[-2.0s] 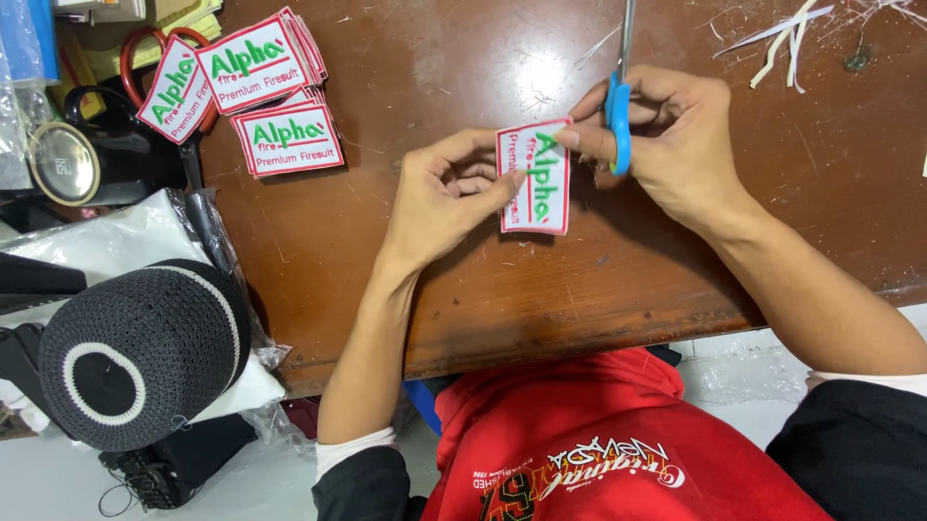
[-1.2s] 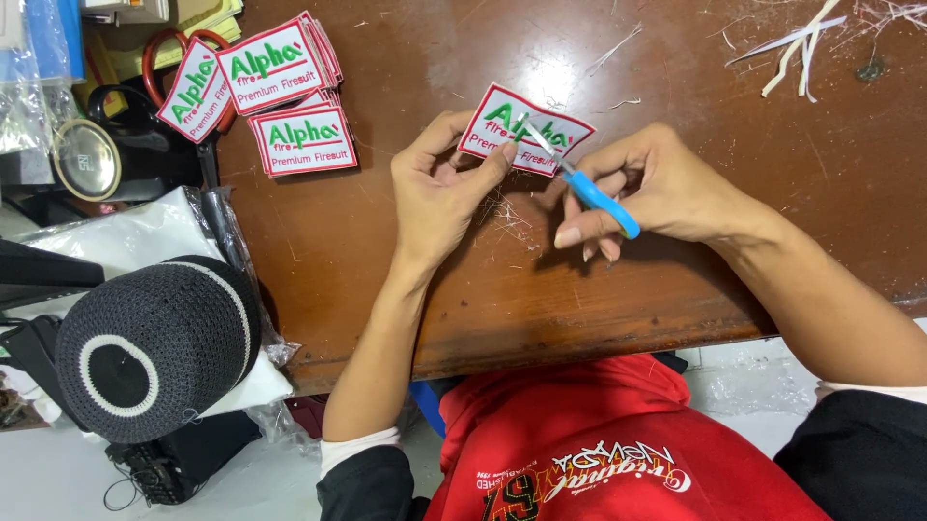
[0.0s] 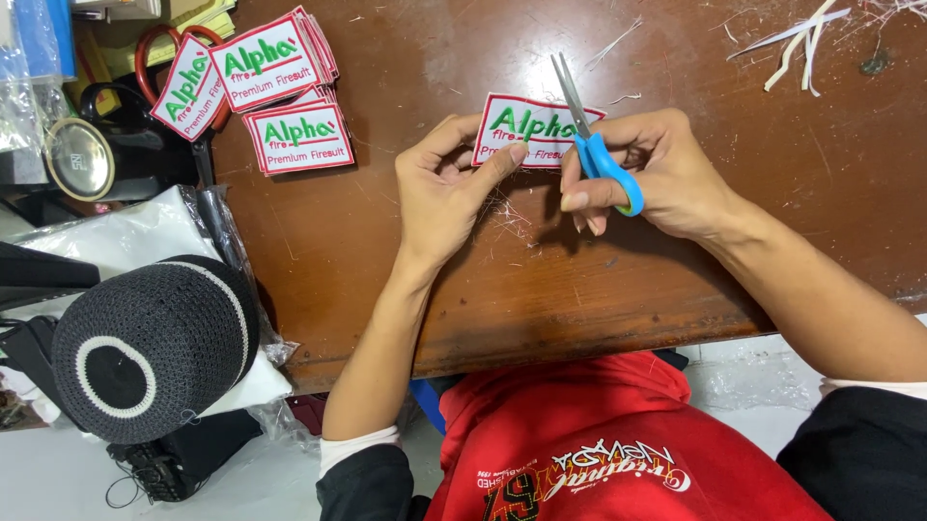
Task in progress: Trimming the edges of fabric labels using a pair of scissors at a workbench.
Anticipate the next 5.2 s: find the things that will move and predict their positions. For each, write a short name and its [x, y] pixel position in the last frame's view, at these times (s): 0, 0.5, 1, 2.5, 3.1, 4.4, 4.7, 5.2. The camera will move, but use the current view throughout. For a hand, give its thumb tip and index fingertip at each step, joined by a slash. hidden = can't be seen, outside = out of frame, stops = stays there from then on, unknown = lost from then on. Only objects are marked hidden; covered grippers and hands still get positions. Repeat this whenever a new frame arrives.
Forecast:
white Alpha fabric label with red border: [533, 133] [521, 125] [518, 131] [541, 175] [538, 168] [566, 177] stops
blue-handled scissors: [587, 137] [568, 172] [568, 164] [561, 178] [596, 137] [603, 129] [595, 132] [586, 143]
left hand: [524, 147]/[507, 115] [509, 139]/[494, 112] [509, 144]/[496, 118] [545, 190]/[551, 168] [531, 175]/[533, 165] [552, 181]/[533, 118] [552, 167]/[558, 147] [556, 167]/[548, 166]
right hand: [560, 203]/[567, 188] [551, 237]/[558, 222] [550, 227]/[560, 215] [580, 155]/[567, 147] [563, 154]/[569, 117] [579, 181]/[594, 181] [574, 176]/[591, 184] [573, 184]/[609, 195]

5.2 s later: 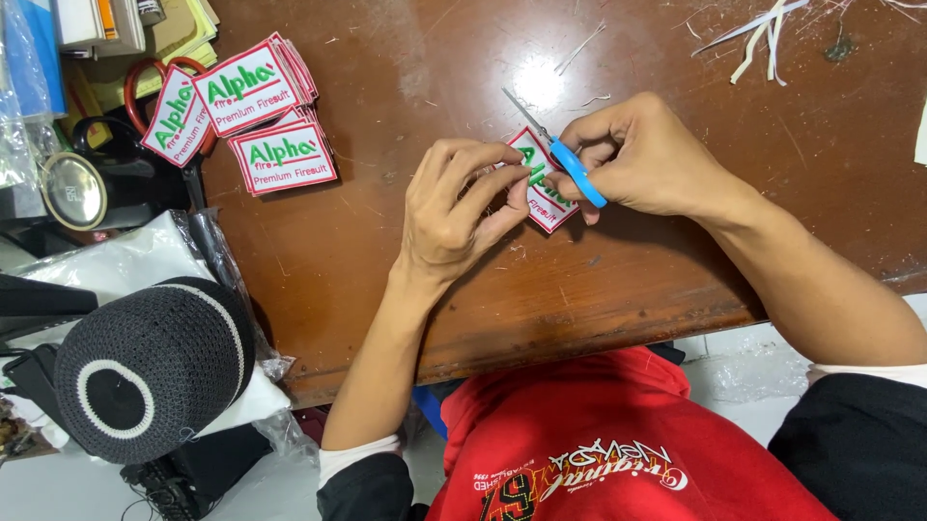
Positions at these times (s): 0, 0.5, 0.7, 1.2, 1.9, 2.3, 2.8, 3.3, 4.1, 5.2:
white Alpha fabric label with red border: [539, 179] [537, 179] [536, 183] [540, 191] [546, 194] [546, 193] [544, 195] [548, 197] [543, 192] [542, 181]
right hand: [547, 187]/[582, 196] [548, 186]/[559, 192] [544, 183]/[557, 192] [544, 185]/[561, 189] [543, 188]/[557, 189] [545, 185]/[552, 184] [544, 185]/[552, 186] [548, 187]/[552, 185] [547, 186]/[552, 186] [549, 181]/[564, 182]

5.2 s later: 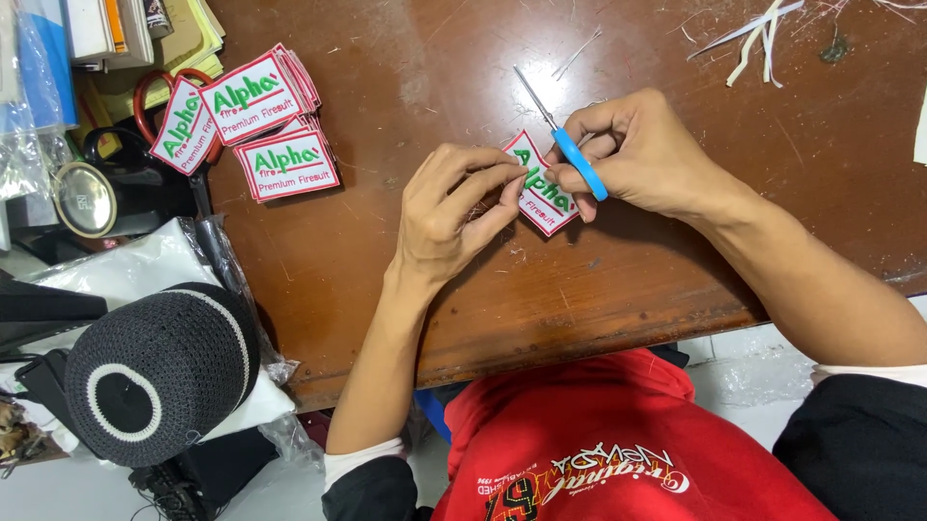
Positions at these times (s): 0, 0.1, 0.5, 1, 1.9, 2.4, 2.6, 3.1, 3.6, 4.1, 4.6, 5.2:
white Alpha fabric label with red border: [539, 184] [539, 185] [534, 185] [501, 150] [495, 144] [493, 147] [517, 165] [527, 145] [514, 153] [519, 160] [526, 134] [509, 162]
blue-handled scissors: [559, 135] [557, 136] [559, 135] [575, 153] [530, 185] [584, 120] [575, 114] [580, 107] [546, 162] [548, 157] [576, 113] [554, 145]
left hand: [521, 179]/[519, 173] [522, 176]/[517, 173] [519, 181]/[519, 175] [472, 147]/[469, 141] [464, 147]/[461, 138] [466, 148]/[462, 134] [495, 159]/[492, 153] [483, 196]/[472, 169] [515, 170]/[505, 154] [495, 158]/[501, 157] [461, 204]/[481, 180] [499, 163]/[501, 156]
right hand: [546, 183]/[561, 185] [545, 183]/[563, 185] [545, 185]/[556, 183] [561, 228]/[556, 206] [517, 236]/[529, 233] [532, 161]/[556, 132] [538, 161]/[550, 145] [550, 150]/[568, 149] [561, 180]/[545, 175] [571, 180]/[554, 167] [548, 148]/[570, 154] [530, 172]/[542, 171]

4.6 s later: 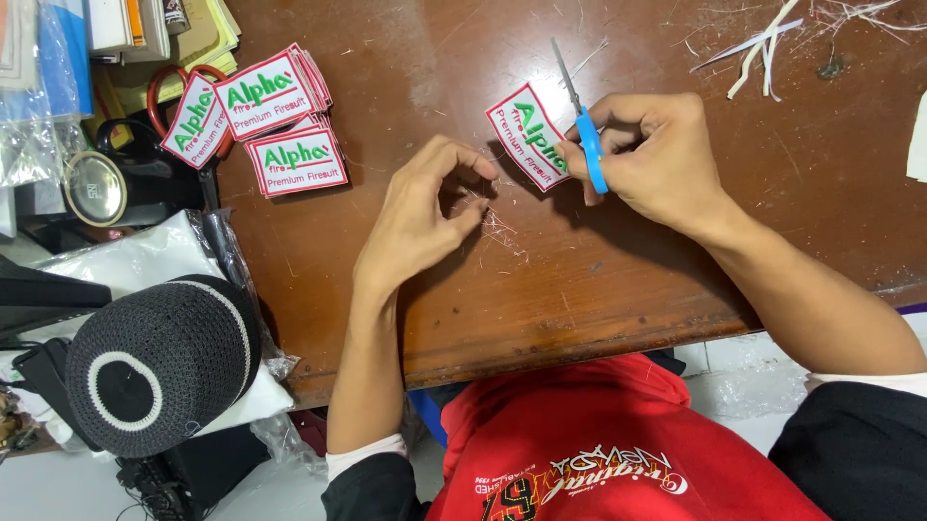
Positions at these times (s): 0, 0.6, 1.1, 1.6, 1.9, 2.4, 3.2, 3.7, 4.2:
white Alpha fabric label with red border: [533, 137] [516, 163] [520, 149] [505, 136] [509, 139] [495, 128] [538, 119] [492, 127] [500, 133]
blue-handled scissors: [582, 119] [561, 148] [574, 125] [537, 194] [536, 180] [556, 165] [601, 97] [580, 153] [539, 185]
left hand: [468, 203]/[488, 180] [506, 164]/[509, 157] [487, 150]/[500, 149] [460, 134]/[477, 133] [465, 136]/[482, 132] [453, 131]/[468, 125] [482, 199]/[480, 163] [481, 143]/[466, 117] [488, 152]/[473, 128]
right hand: [554, 151]/[576, 158] [536, 174]/[548, 174] [546, 158]/[554, 157] [529, 252]/[543, 240] [523, 235]/[541, 229] [527, 226]/[543, 205] [564, 140]/[580, 130] [551, 217]/[563, 186] [527, 241]/[538, 232]

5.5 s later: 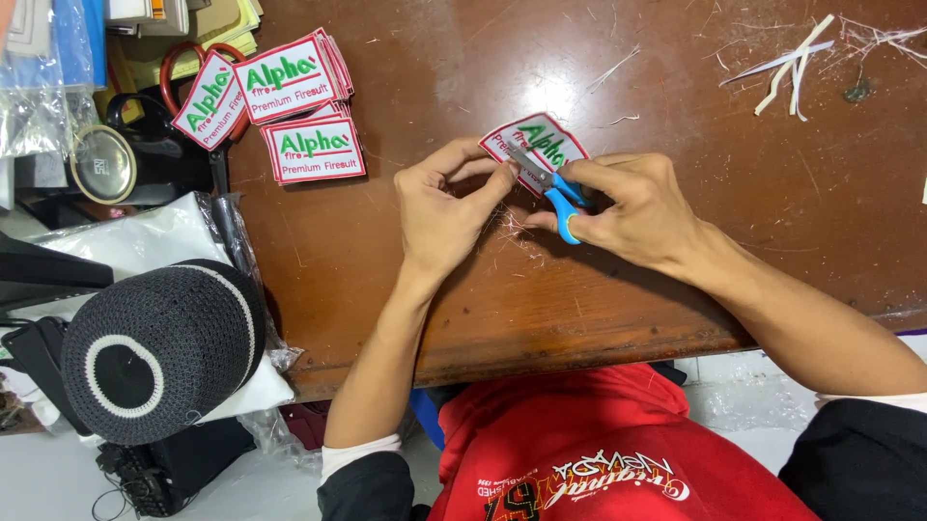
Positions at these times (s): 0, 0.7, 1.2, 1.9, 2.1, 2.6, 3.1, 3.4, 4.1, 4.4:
white Alpha fabric label with red border: [535, 153] [530, 141] [568, 180] [564, 181] [563, 177] [543, 157] [538, 150] [540, 149] [556, 160] [574, 134]
blue-handled scissors: [553, 187] [579, 168] [615, 129] [602, 140] [604, 135] [588, 207] [563, 191] [565, 188] [612, 130] [638, 105]
left hand: [515, 166]/[512, 141] [519, 156]/[510, 137] [549, 171]/[524, 115] [537, 163]/[539, 160] [538, 164]/[536, 159] [510, 147]/[514, 148] [507, 136]/[509, 136] [512, 141]/[512, 138] [526, 150]/[527, 148] [514, 185]/[522, 181]
right hand: [537, 211]/[561, 189] [545, 200]/[576, 177] [572, 165]/[578, 161] [571, 177]/[578, 175] [573, 170]/[581, 166] [587, 276]/[590, 261] [549, 242]/[563, 239] [550, 239]/[563, 239] [578, 165]/[593, 155] [593, 146]/[610, 142]

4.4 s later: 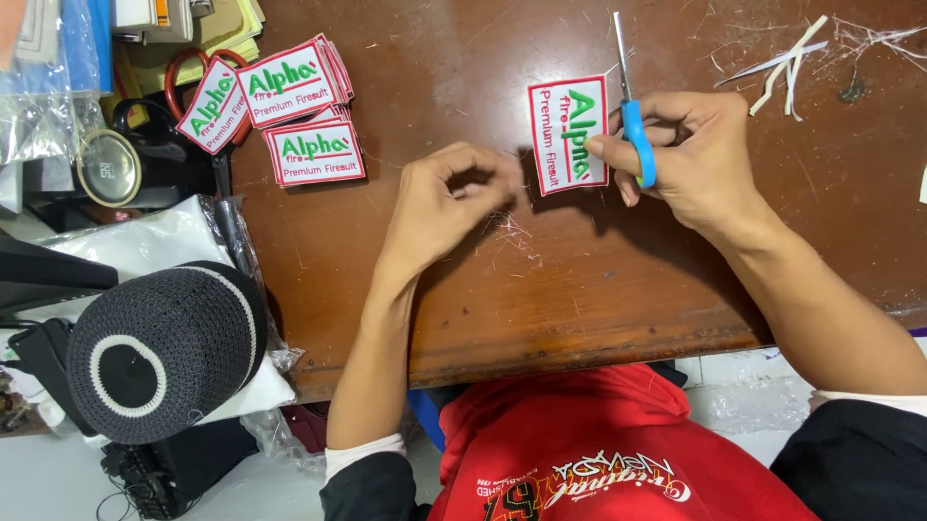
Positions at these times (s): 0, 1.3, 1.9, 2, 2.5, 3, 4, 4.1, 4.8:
white Alpha fabric label with red border: [568, 135] [531, 139] [557, 168] [567, 174] [570, 163] [571, 166] [541, 160] [539, 159] [543, 169]
blue-handled scissors: [630, 106] [557, 188] [646, 90] [626, 98] [607, 145] [614, 133] [574, 204] [573, 196] [572, 189]
left hand: [509, 185]/[517, 181] [515, 159]/[504, 132] [534, 173]/[504, 144] [540, 182]/[523, 165] [547, 170]/[534, 155] [537, 168]/[534, 156] [499, 149]/[501, 148] [499, 151]/[500, 150] [516, 165]/[512, 153]
right hand: [587, 146]/[603, 142] [543, 239]/[555, 236] [580, 134]/[609, 119] [571, 148]/[597, 125] [560, 167]/[589, 146] [564, 159]/[598, 139] [568, 264]/[583, 258] [569, 254]/[583, 250] [565, 245]/[581, 240]

